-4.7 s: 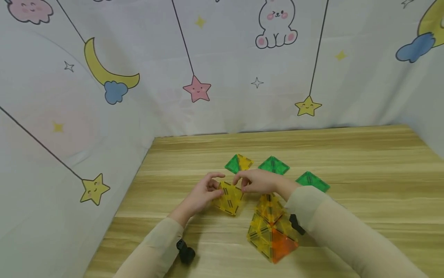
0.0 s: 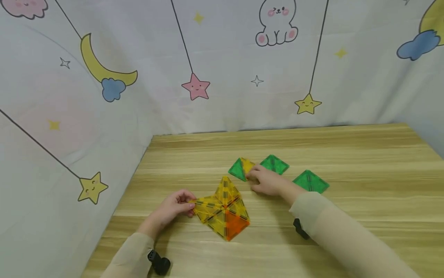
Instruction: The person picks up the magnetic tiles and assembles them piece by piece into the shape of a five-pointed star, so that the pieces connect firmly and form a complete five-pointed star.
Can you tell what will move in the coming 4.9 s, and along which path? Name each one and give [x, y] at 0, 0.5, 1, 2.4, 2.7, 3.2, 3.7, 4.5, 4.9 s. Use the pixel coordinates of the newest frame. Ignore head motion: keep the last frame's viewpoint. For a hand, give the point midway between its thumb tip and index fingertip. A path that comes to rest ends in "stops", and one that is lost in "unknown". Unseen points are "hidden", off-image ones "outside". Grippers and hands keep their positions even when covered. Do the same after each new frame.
yellow magnetic tile pair: [206, 208] [207, 212] [208, 212] [203, 217] stops
yellow and orange tile assembly: [227, 214] [226, 217] [228, 218] [232, 232] stops
green and yellow tile pair: [241, 168] [250, 182] [263, 197] [273, 205] [272, 207] [276, 212] [281, 215] stops
left hand: [193, 201] [192, 202] [193, 202] [224, 182] [243, 186] [260, 201] [269, 209] stops
right hand: [244, 181] [256, 193] [270, 210] [273, 200] [273, 201] [276, 208] [283, 213] stops

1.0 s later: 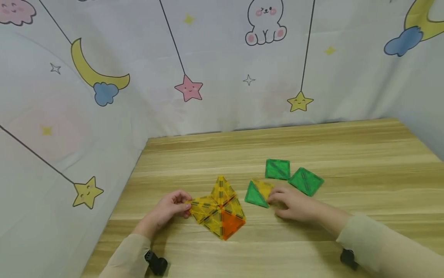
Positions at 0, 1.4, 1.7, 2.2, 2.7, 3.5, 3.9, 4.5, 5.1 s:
green and yellow tile pair: [259, 193] [268, 201] [268, 203] [271, 207] [276, 210] [277, 211] [277, 210] [275, 205] [265, 196]
left hand: [189, 202] [220, 181] [238, 184] [255, 197] [265, 205] [266, 207] [265, 207] [265, 202] [255, 188]
right hand: [266, 206] [268, 196] [269, 198] [272, 204] [279, 208] [276, 208] [276, 207] [275, 201] [266, 186]

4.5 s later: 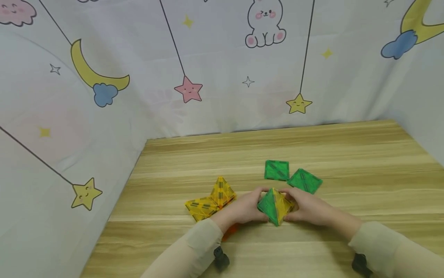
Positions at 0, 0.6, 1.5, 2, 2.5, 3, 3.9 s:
yellow magnetic tile pair: [201, 208] [201, 208] [201, 208] [201, 208] [201, 208] [201, 208] [192, 202]
yellow and orange tile assembly: [221, 205] [221, 205] [221, 205] [221, 205] [221, 205] [221, 205] [223, 225]
green and yellow tile pair: [275, 206] [265, 197] [247, 177] [245, 173] [243, 185] [242, 202] [242, 209]
left hand: [265, 202] [255, 189] [233, 174] [232, 172] [231, 181] [236, 196] [234, 204]
right hand: [275, 202] [266, 187] [255, 175] [251, 176] [251, 183] [249, 195] [246, 199]

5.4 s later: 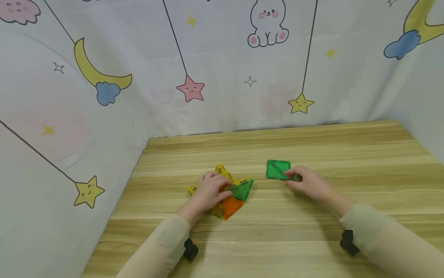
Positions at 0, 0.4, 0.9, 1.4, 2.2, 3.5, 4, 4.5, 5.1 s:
green magnetic tile pair: [298, 178] [307, 183] [300, 196] [288, 203] [275, 210] [276, 212] [273, 213] [272, 212] [264, 207]
left hand: [229, 188] [229, 185] [231, 183] [239, 186] [264, 205] [264, 207] [262, 208] [263, 208] [254, 197]
right hand: [280, 178] [301, 178] [295, 192] [284, 198] [271, 204] [273, 210] [271, 210] [270, 209] [263, 202]

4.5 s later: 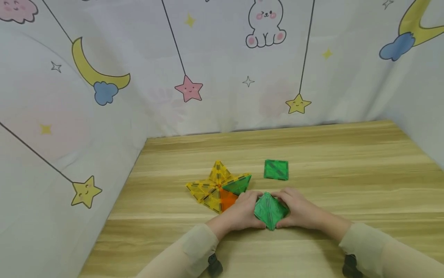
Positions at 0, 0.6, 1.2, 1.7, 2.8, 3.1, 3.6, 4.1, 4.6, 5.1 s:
yellow and orange tile assembly: [220, 193] [220, 193] [220, 193] [220, 193] [220, 193] [220, 193] [220, 180] [224, 187] stops
green and yellow tile pair: [238, 183] [238, 183] [238, 183] [238, 183] [238, 183] [238, 183] [238, 178] [239, 174] stops
green magnetic tile pair: [270, 211] [261, 206] [247, 197] [239, 188] [233, 199] [234, 201] [235, 201] [241, 196] [244, 192] [244, 192]
left hand: [261, 208] [252, 196] [238, 190] [228, 181] [226, 198] [225, 198] [224, 195] [223, 192] stops
right hand: [267, 208] [261, 201] [253, 191] [246, 193] [235, 202] [235, 202] [236, 202] [244, 194] [247, 190] [258, 181]

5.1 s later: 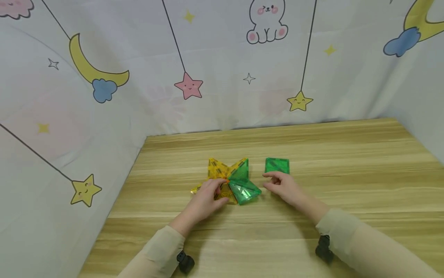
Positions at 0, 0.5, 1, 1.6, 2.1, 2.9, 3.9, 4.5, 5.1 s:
green magnetic tile pair: [277, 166] [277, 168] [278, 177] [282, 186] [284, 199] [286, 208] [285, 216] [285, 218] [278, 213]
left hand: [225, 189] [228, 191] [228, 191] [232, 192] [246, 196] [270, 211] [272, 212] [272, 212] [266, 205]
right hand: [259, 179] [275, 167] [275, 174] [278, 185] [280, 197] [280, 206] [285, 213] [285, 216] [277, 210]

